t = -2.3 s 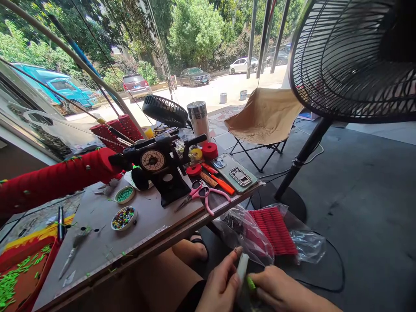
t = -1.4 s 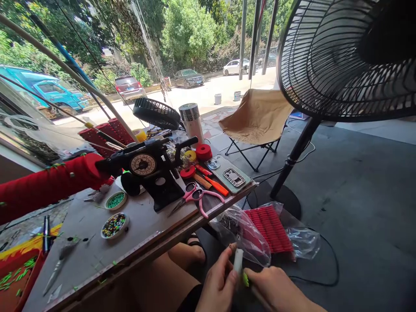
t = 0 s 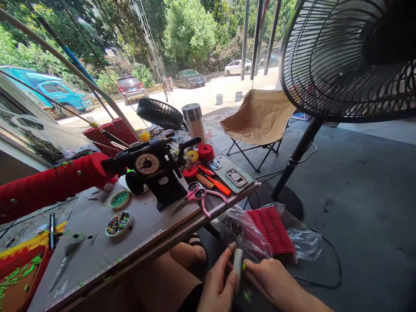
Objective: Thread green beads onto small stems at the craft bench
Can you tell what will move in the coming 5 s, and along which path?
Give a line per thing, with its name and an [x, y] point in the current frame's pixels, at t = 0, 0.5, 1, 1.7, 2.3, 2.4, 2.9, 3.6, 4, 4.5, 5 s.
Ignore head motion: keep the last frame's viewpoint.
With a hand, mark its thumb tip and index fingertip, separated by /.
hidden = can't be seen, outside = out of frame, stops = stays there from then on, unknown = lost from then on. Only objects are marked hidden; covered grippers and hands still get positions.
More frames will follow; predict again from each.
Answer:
translucent white line spool: [237, 265] [240, 268] [242, 258] [240, 252] [241, 252] [238, 252] [242, 255] [246, 260] [243, 259] [238, 260] [226, 247]
string of green beads: [244, 276] [252, 286] [250, 277] [250, 258] [247, 266] [248, 263] [252, 279] [256, 274] [253, 272] [247, 251] [250, 239]
left hand: [234, 269]/[230, 247] [238, 275]/[241, 250] [237, 273]/[239, 241] [238, 268]/[240, 238] [232, 271]/[238, 236] [234, 264]/[236, 235] [237, 260]/[237, 239] [241, 265]/[244, 243] [238, 262]/[239, 242] [232, 260]/[228, 243] [227, 255]/[225, 235]
right hand: [246, 275]/[250, 285] [246, 275]/[262, 286] [249, 262]/[256, 277] [258, 262]/[251, 264] [248, 254]/[253, 271] [249, 252]/[252, 268] [249, 266]/[255, 284] [251, 263]/[261, 279] [250, 259]/[258, 276] [247, 249]/[249, 260] [251, 236]/[248, 250]

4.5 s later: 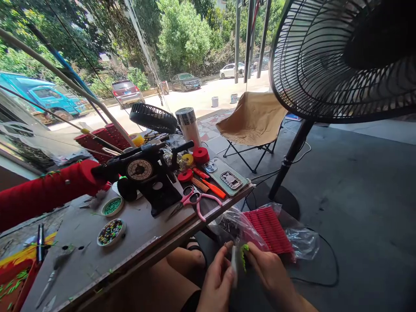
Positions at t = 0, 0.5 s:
translucent white line spool: [235, 263] [223, 251]
string of green beads: [244, 254] [246, 242]
left hand: [229, 265]/[225, 247] [223, 259]/[222, 239]
right hand: [244, 252]/[246, 263] [247, 239]/[245, 253]

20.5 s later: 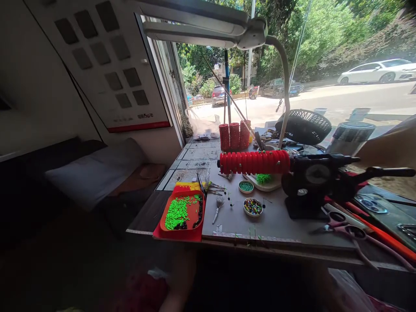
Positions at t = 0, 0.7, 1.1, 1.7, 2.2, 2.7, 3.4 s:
translucent white line spool: hidden hidden [233, 245] [233, 185] [235, 194] [241, 194] [249, 201]
left hand: [200, 246]/[197, 245] [205, 269]/[210, 265] [248, 243]/[252, 239] [239, 180]/[244, 171] [242, 190]/[245, 183] [250, 191]/[254, 185] [261, 203]/[258, 182]

